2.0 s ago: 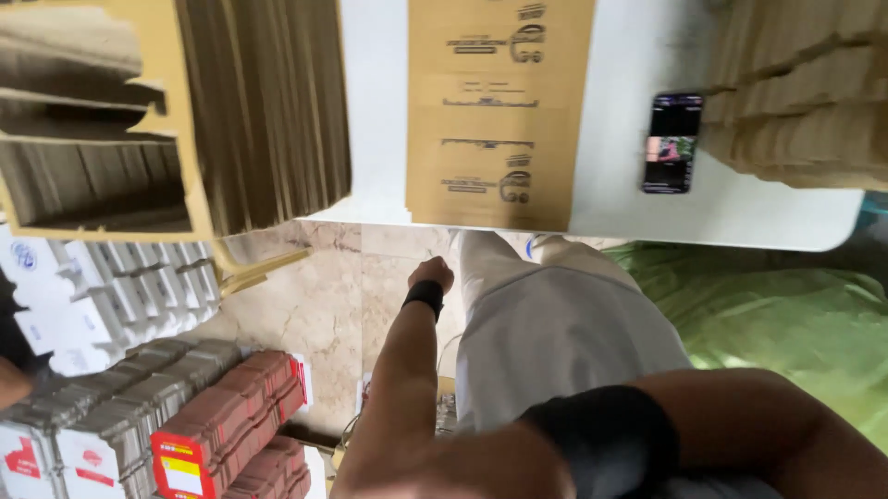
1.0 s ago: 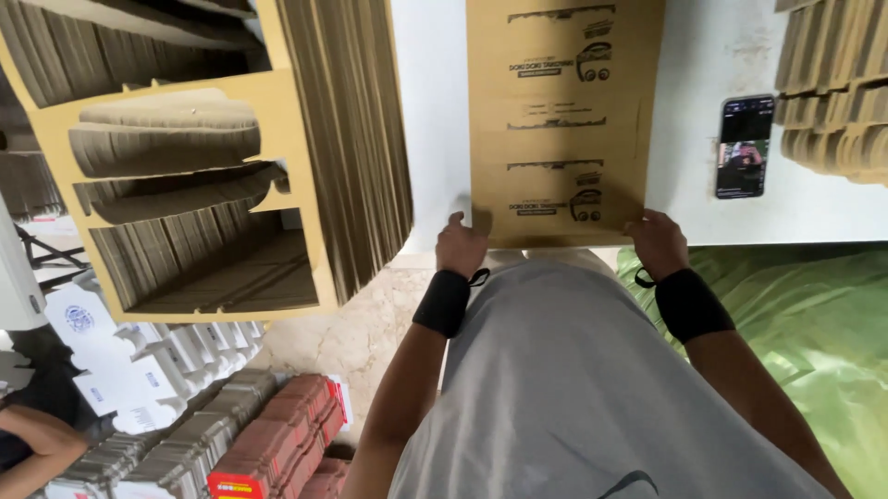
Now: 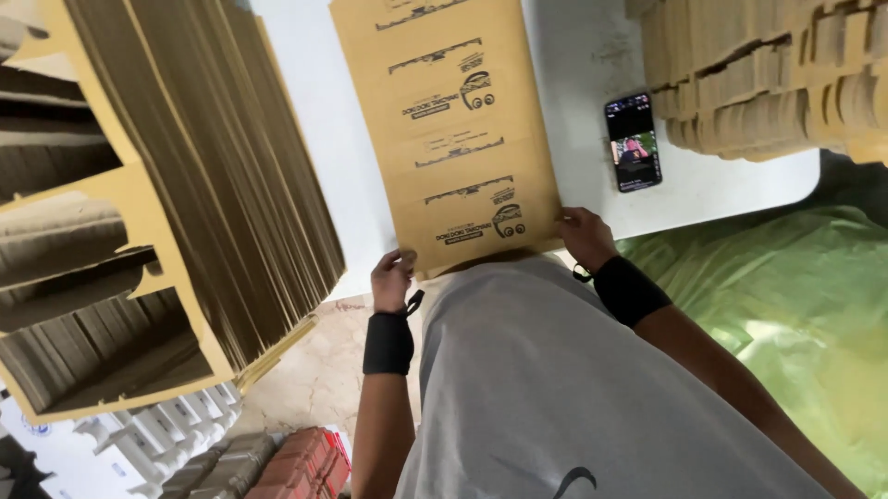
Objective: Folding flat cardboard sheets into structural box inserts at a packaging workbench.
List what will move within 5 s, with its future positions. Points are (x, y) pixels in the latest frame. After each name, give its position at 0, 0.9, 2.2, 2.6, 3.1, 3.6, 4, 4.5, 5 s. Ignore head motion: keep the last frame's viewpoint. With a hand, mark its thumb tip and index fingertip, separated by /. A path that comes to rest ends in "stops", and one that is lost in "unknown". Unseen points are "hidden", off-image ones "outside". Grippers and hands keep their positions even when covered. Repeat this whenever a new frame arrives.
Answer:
printed brown cardboard sheets: (451, 114) (440, 112) (440, 110) (442, 109) (442, 114) (436, 117) (431, 99) (416, 28) outside
left hand: (415, 255)/(407, 250) (422, 262)/(402, 249) (421, 276)/(401, 253) (416, 270)/(401, 251) (415, 259)/(400, 246) (415, 225)/(410, 219) (349, 199)/(407, 215) (359, 77)/(356, 90) (364, 62)/(357, 77)
right hand: (551, 225)/(561, 213) (550, 228)/(562, 214) (543, 236)/(554, 202) (541, 235)/(556, 199) (540, 244)/(556, 198) (565, 243)/(561, 191) (544, 147)/(538, 139) outside (419, 55)/(417, 32)

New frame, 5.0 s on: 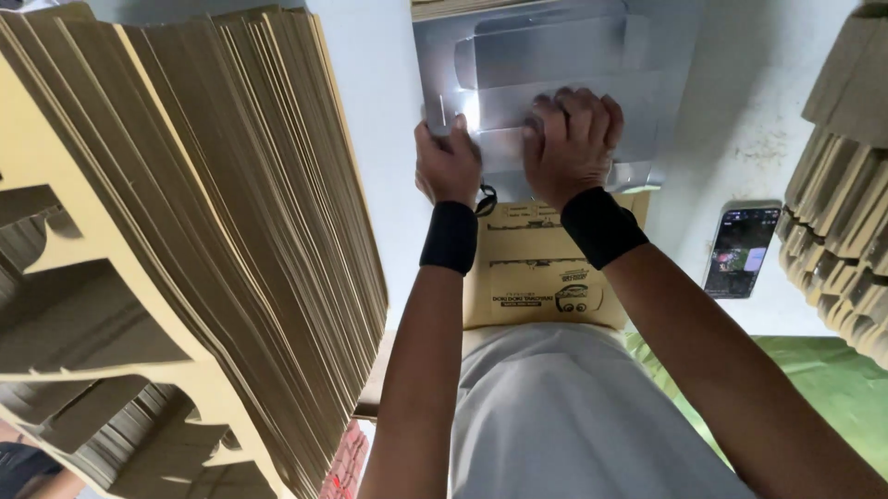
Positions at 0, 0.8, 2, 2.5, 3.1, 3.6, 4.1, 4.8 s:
printed brown cardboard sheets: (552, 111) (554, 111) (542, 209) (547, 197) (544, 204) (545, 190) (544, 186) (535, 189)
left hand: (457, 119)/(440, 122) (463, 127)/(444, 128) (478, 346)/(450, 291) (473, 301)/(460, 285) (474, 310)/(459, 305) (469, 315)/(458, 308) (479, 311)/(461, 305) (458, 260)/(450, 251)
right hand: (533, 128)/(540, 105) (519, 125)/(536, 115) (605, 361)/(621, 299) (595, 331)/(606, 303) (484, 332)/(501, 348) (486, 315)/(500, 326) (486, 304)/(502, 316) (494, 267)/(510, 288)

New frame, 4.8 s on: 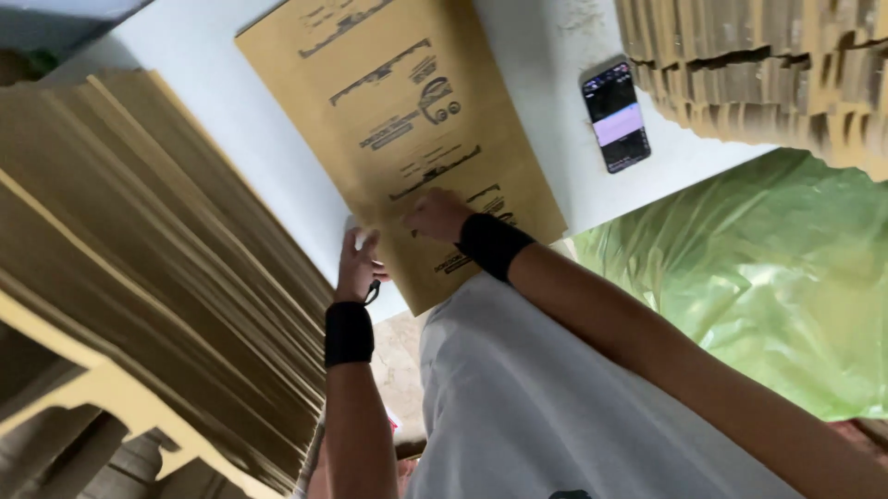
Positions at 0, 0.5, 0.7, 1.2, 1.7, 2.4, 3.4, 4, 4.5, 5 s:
left hand: (378, 233)/(371, 230) (384, 218)/(370, 215) (382, 221)/(368, 221) (376, 209)/(371, 217) (374, 205)/(366, 207) (371, 207)/(360, 215) (375, 207)/(363, 211) (373, 195)/(361, 203) (373, 211)/(359, 213) (398, 247)/(376, 232)
right hand: (401, 220)/(422, 232) (375, 220)/(400, 229) (373, 212)/(397, 217) (390, 206)/(410, 216) (378, 213)/(394, 223) (378, 209)/(389, 219) (392, 208)/(405, 217) (395, 214)/(415, 225) (409, 212)/(424, 220) (418, 223)/(436, 234)

